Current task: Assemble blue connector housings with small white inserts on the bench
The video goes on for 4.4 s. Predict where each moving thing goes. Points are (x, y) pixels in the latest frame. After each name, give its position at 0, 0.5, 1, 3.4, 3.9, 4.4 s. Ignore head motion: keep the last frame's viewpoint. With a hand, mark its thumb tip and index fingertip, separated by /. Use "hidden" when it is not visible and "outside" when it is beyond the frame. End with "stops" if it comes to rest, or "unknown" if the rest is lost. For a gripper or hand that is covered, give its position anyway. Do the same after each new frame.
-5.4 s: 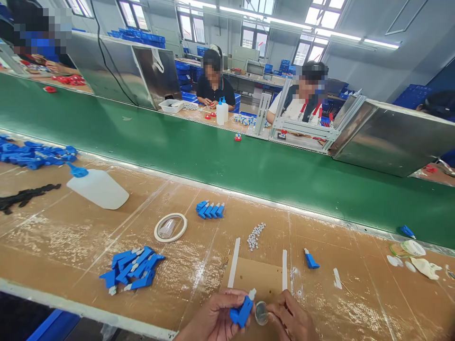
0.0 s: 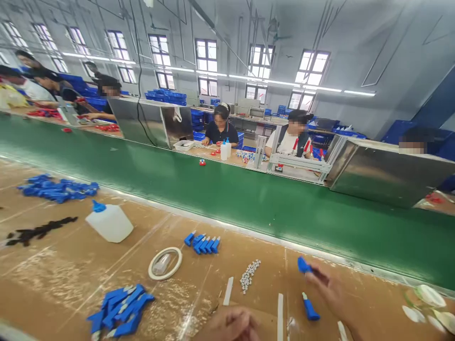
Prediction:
blue connector housing with white tip: (304, 265) outside (235, 333) outside outside (221, 339)

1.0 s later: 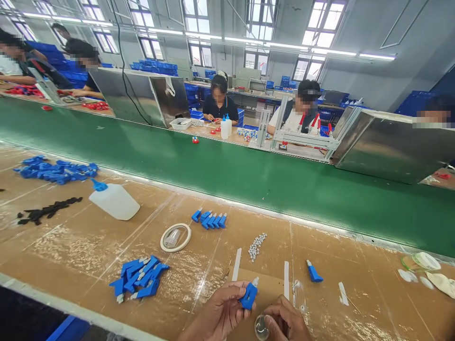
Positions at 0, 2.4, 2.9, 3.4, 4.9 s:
blue connector housing with white tip: (250, 296) (259, 326) (257, 324) (237, 300) (232, 301)
left hand: (248, 291)/(250, 291) (259, 309)/(261, 332) (258, 307)/(257, 328) (237, 288)/(237, 294) (232, 287)/(239, 298)

